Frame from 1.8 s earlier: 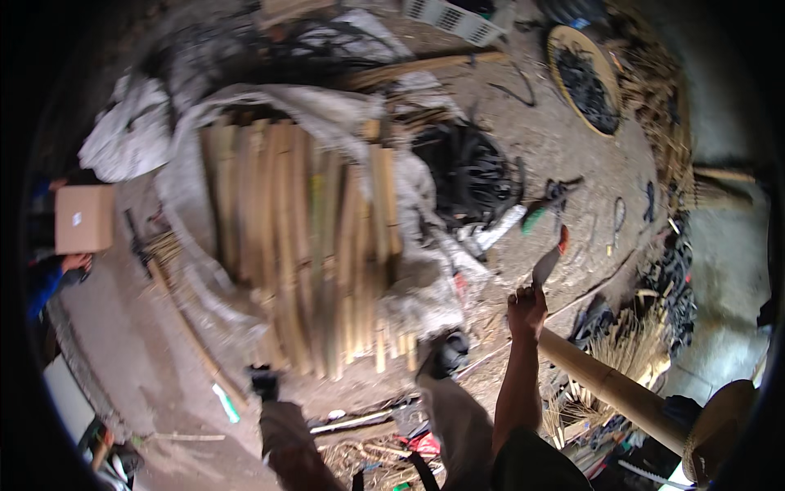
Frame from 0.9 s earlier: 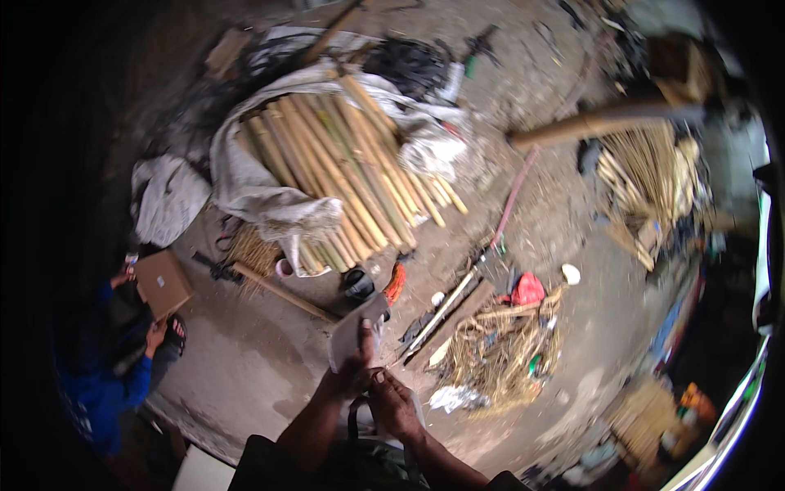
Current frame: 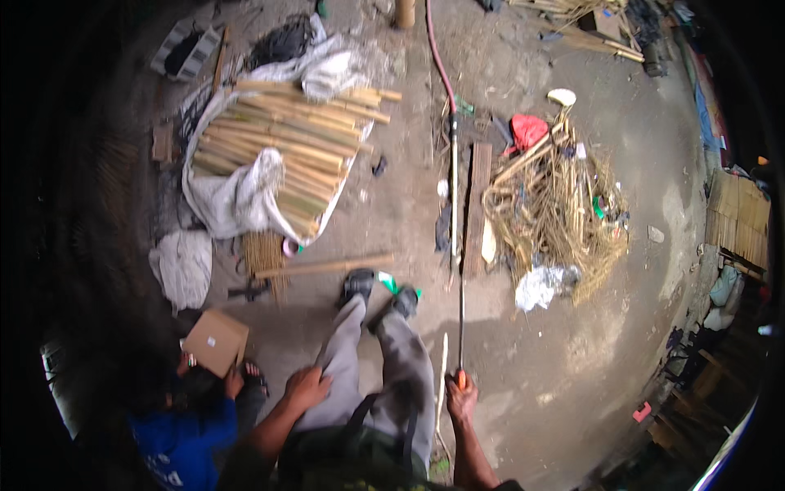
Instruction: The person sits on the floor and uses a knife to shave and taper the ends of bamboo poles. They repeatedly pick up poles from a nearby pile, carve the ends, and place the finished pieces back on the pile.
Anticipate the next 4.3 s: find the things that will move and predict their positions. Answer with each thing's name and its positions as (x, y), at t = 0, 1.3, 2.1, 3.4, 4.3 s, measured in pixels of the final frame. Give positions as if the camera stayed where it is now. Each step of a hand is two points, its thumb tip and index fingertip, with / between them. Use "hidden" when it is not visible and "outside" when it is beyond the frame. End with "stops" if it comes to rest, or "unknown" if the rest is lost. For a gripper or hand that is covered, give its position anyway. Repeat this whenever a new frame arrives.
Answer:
machete with orange handle: (461, 334) (476, 260) (452, 224) (472, 231) (470, 235)
bamboo pole: (324, 266) (351, 248) (434, 240) (444, 252) (452, 257)
left hand: (331, 377)/(315, 377) (290, 253)/(295, 242) (417, 228)/(417, 226) (426, 248)/(426, 241) (445, 256)/(447, 243)
right hand: (448, 377)/(452, 377) (462, 282)/(463, 286) (448, 259)/(455, 255) (456, 260)/(461, 258) (459, 264)/(464, 262)

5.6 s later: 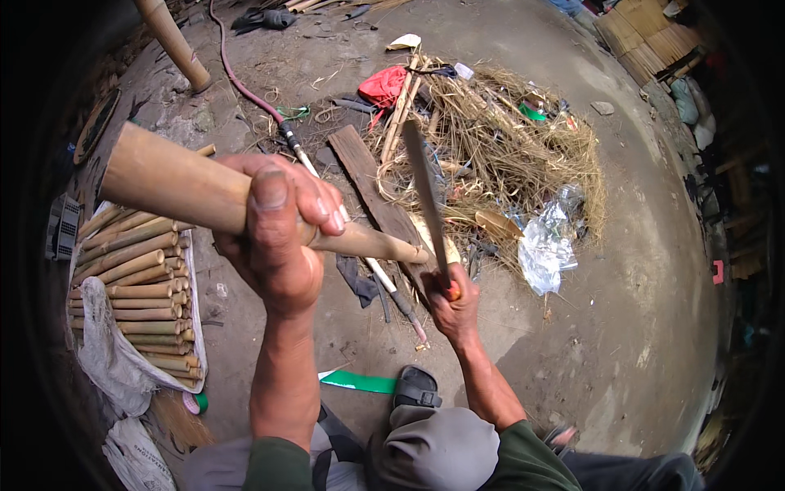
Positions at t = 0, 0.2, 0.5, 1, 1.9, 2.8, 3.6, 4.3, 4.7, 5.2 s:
machete with orange handle: (430, 215) (425, 244) (407, 254) (430, 198) (470, 186) (479, 192) (468, 256) (438, 244) (412, 230) (419, 230)
bamboo pole: (300, 223) (290, 226) (315, 236) (357, 141) (358, 140) (377, 142) (238, 215) (305, 192) (361, 169) (375, 158)
left hand: (262, 180)/(279, 185) (258, 185)/(270, 181) (281, 237)/(283, 220) (350, 71)/(352, 70) (373, 56)/(365, 67) (411, 69)/(391, 72) (122, 153)/(160, 125) (259, 140)/(297, 80) (382, 57)/(370, 53) (395, 52)/(384, 47)
right hand: (424, 283)/(434, 285) (425, 290)/(434, 299) (414, 300)/(421, 292) (430, 271)/(440, 273) (438, 265)/(446, 272) (438, 276)/(448, 281) (451, 299)/(457, 301) (433, 300)/(439, 303) (413, 283)/(422, 288) (414, 285)/(423, 292)

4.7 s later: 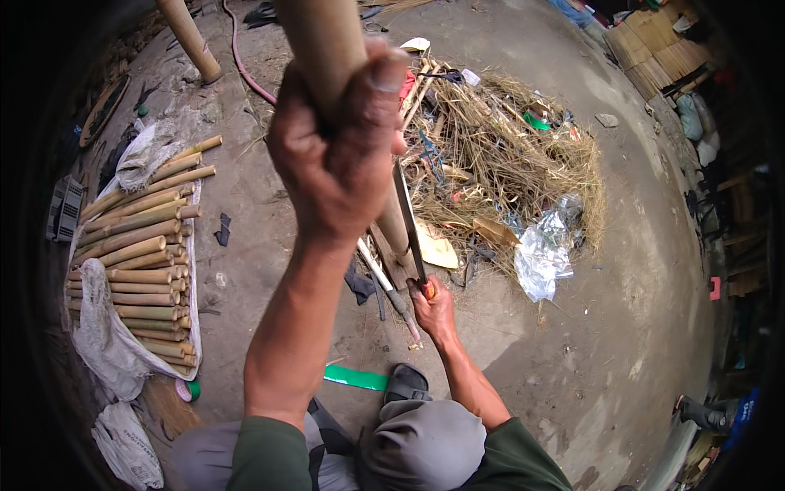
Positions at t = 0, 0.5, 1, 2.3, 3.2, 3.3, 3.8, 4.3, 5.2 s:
machete with orange handle: (411, 231) (418, 231) (427, 231) (397, 237) (392, 242) (396, 234) (392, 246) (398, 259) (404, 260)
bamboo pole: (365, 166) (379, 157) (359, 160) (307, 254) (283, 285) (284, 287) (292, 285) (297, 290) (295, 297)
left hand: (390, 64)/(379, 60) (402, 60)/(392, 54) (385, 76)/(374, 71) (188, 330)/(252, 161) (161, 276)/(195, 258) (177, 276)/(206, 259) (213, 282)/(231, 263) (202, 310)/(211, 270) (189, 326)/(200, 299)
right hand: (410, 282)/(418, 288) (410, 284)/(419, 292) (413, 286)/(422, 294) (397, 296)/(407, 299) (406, 303)/(415, 301) (401, 298)/(411, 296) (404, 295)/(413, 300) (407, 309)/(415, 304) (409, 310)/(416, 305)

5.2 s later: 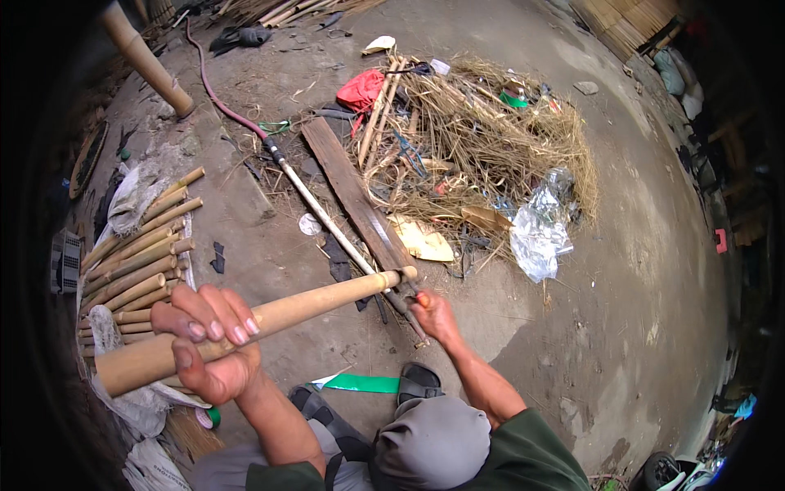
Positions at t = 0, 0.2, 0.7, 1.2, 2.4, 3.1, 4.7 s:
machete with orange handle: (396, 260) (381, 263) (386, 214) (305, 158) (283, 260) (231, 316) (313, 143)
bamboo pole: (272, 318) (273, 313) (209, 269) (197, 275) (253, 315) (254, 324) (193, 252)
left hand: (179, 357)/(188, 331) (189, 364)/(191, 338) (106, 303)/(131, 216) (139, 310)/(138, 240) (202, 413)/(188, 326) (214, 438)/(193, 360) (107, 279)/(150, 199)
right hand: (409, 309)/(415, 303) (406, 308)/(416, 306) (404, 291)/(411, 286) (347, 293)/(357, 271) (351, 332)/(349, 310) (332, 355)/(331, 330) (357, 295)/(367, 273)

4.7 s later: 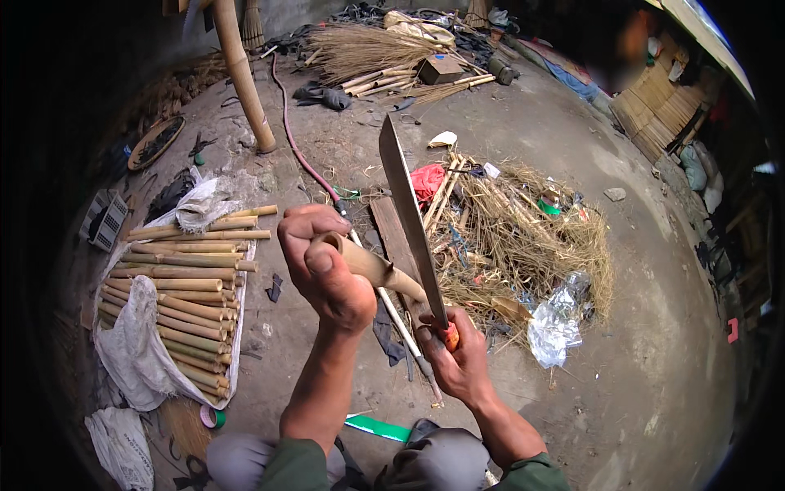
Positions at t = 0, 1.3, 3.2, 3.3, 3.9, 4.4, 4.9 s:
machete with orange handle: (413, 227) (491, 337) (434, 283) (487, 282) (432, 306) (434, 296) (443, 288)
bamboo pole: (378, 270) (362, 247) (352, 276) (351, 276) (340, 277) (342, 285) (351, 279)
left hand: (322, 263)/(333, 229) (376, 235)/(372, 238) (391, 271)/(387, 276) (394, 273)/(389, 277) (390, 272)/(385, 277) (397, 278)/(391, 281) (409, 280)/(402, 283)
right hand: (420, 335)/(430, 322) (481, 392)/(483, 395) (432, 337)/(437, 343) (438, 331)/(440, 338) (429, 342)/(434, 352) (436, 339)/(441, 343) (443, 336)/(451, 344)

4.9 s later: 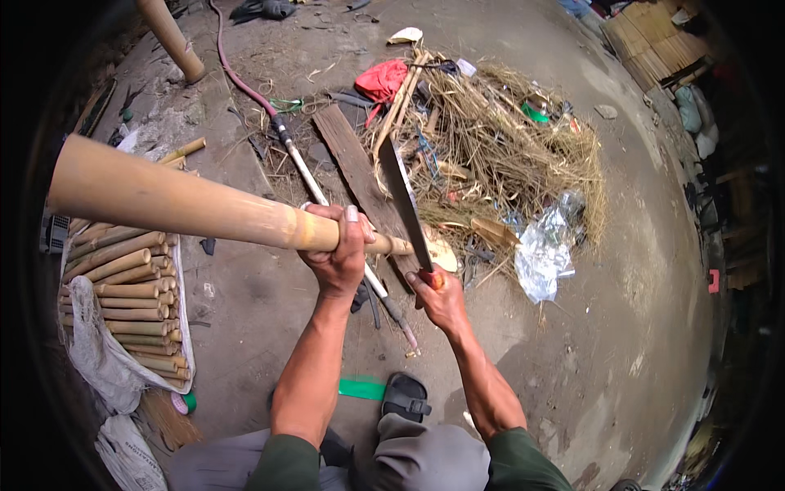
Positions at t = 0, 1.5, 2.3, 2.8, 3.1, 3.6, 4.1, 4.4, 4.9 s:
machete with orange handle: (408, 211) (422, 213) (426, 241) (424, 248) (429, 251) (381, 254) (400, 236) (417, 240) (410, 248)
bamboo pole: (270, 222) (293, 204) (277, 210) (271, 217) (274, 203) (262, 252) (260, 265) (254, 270) (268, 283)
left hand: (354, 212)/(343, 217) (371, 200)/(363, 208) (356, 212)/(348, 214) (353, 218)/(346, 220) (316, 203)/(314, 195) (268, 220)/(271, 234) (269, 238)/(270, 247) (267, 241)/(267, 249) (286, 268)/(283, 266)
right hand: (412, 275)/(424, 284) (423, 278)/(432, 286) (419, 292)/(428, 300) (420, 294)/(429, 303) (421, 292)/(432, 300) (392, 293)/(402, 288) (408, 292)/(416, 289) (412, 292)/(419, 290) (415, 292)/(424, 292)

